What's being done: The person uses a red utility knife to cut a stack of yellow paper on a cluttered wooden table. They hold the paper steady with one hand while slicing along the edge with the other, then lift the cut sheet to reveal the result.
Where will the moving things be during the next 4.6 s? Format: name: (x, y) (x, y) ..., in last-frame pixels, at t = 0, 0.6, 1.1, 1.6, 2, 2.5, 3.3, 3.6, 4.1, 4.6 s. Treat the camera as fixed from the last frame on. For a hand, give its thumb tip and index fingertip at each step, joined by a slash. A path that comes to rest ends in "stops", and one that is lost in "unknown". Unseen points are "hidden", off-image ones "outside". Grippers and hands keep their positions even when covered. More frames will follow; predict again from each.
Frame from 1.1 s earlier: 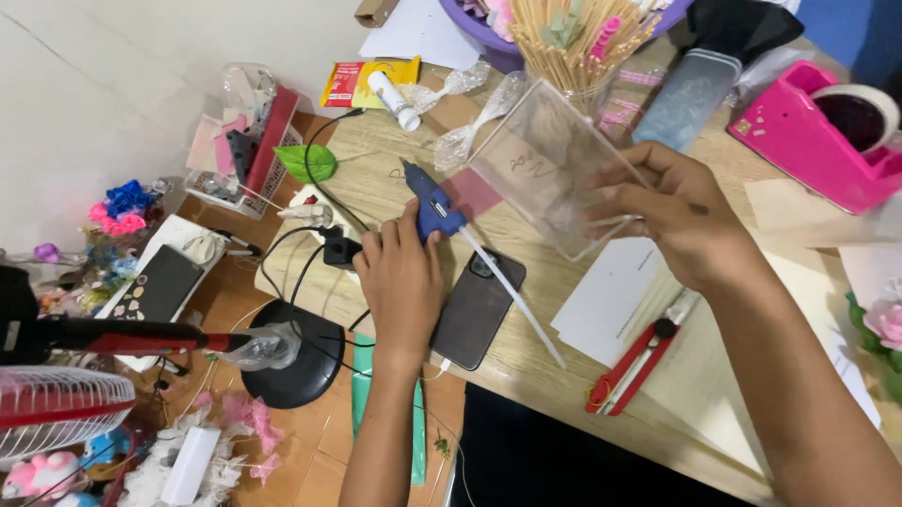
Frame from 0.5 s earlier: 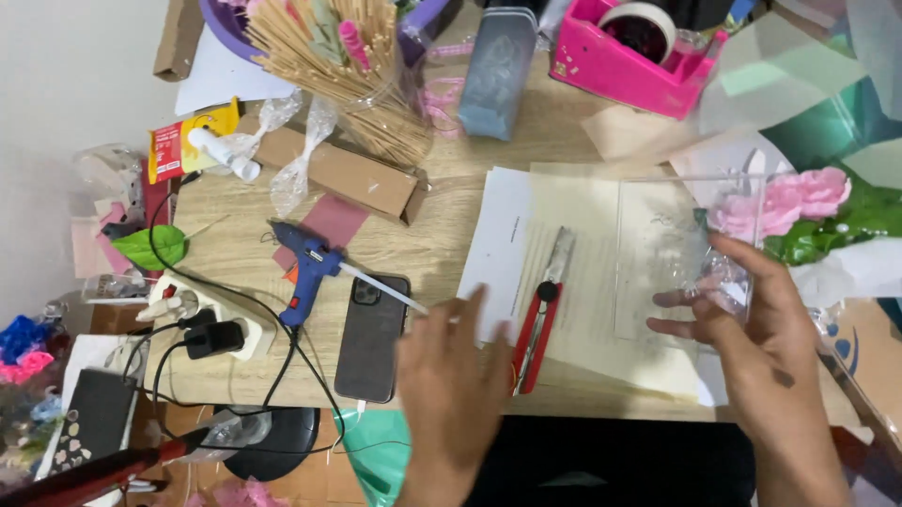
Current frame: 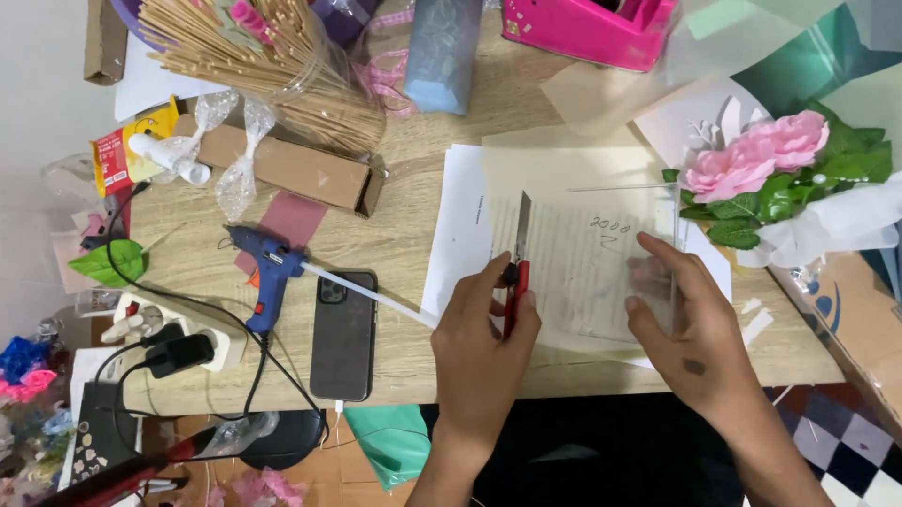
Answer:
clear plastic case: (622, 263) (600, 254) (603, 254) (603, 254) (594, 255) (595, 259) (598, 324) (622, 354) (613, 289) (636, 370)
red utility knife: (517, 275) (517, 308) (507, 301) (486, 325) (511, 346) (523, 349) (519, 361) (515, 369) (503, 359) (511, 362)
pale yellow paper sheet: (575, 242) (575, 242) (575, 242) (575, 242) (575, 242) (575, 242) (575, 242) (575, 242) (575, 242) (591, 221)
left hand: (522, 299)/(506, 260) (523, 316)/(492, 267) (510, 305)/(488, 261) (488, 330)/(477, 286) (502, 364)/(504, 325) (511, 365)/(510, 326) (553, 358)/(548, 359) (564, 371)/(567, 392) (548, 360)/(555, 342) (568, 371)/(568, 360)
right hand: (635, 302)/(646, 234) (586, 339)/(564, 281) (595, 334)/(573, 296) (584, 331)/(565, 298) (577, 345)/(562, 283) (576, 366)/(555, 232) (592, 423)/(591, 286) (632, 383)/(623, 262) (622, 338)/(690, 189) (644, 290)/(630, 228)

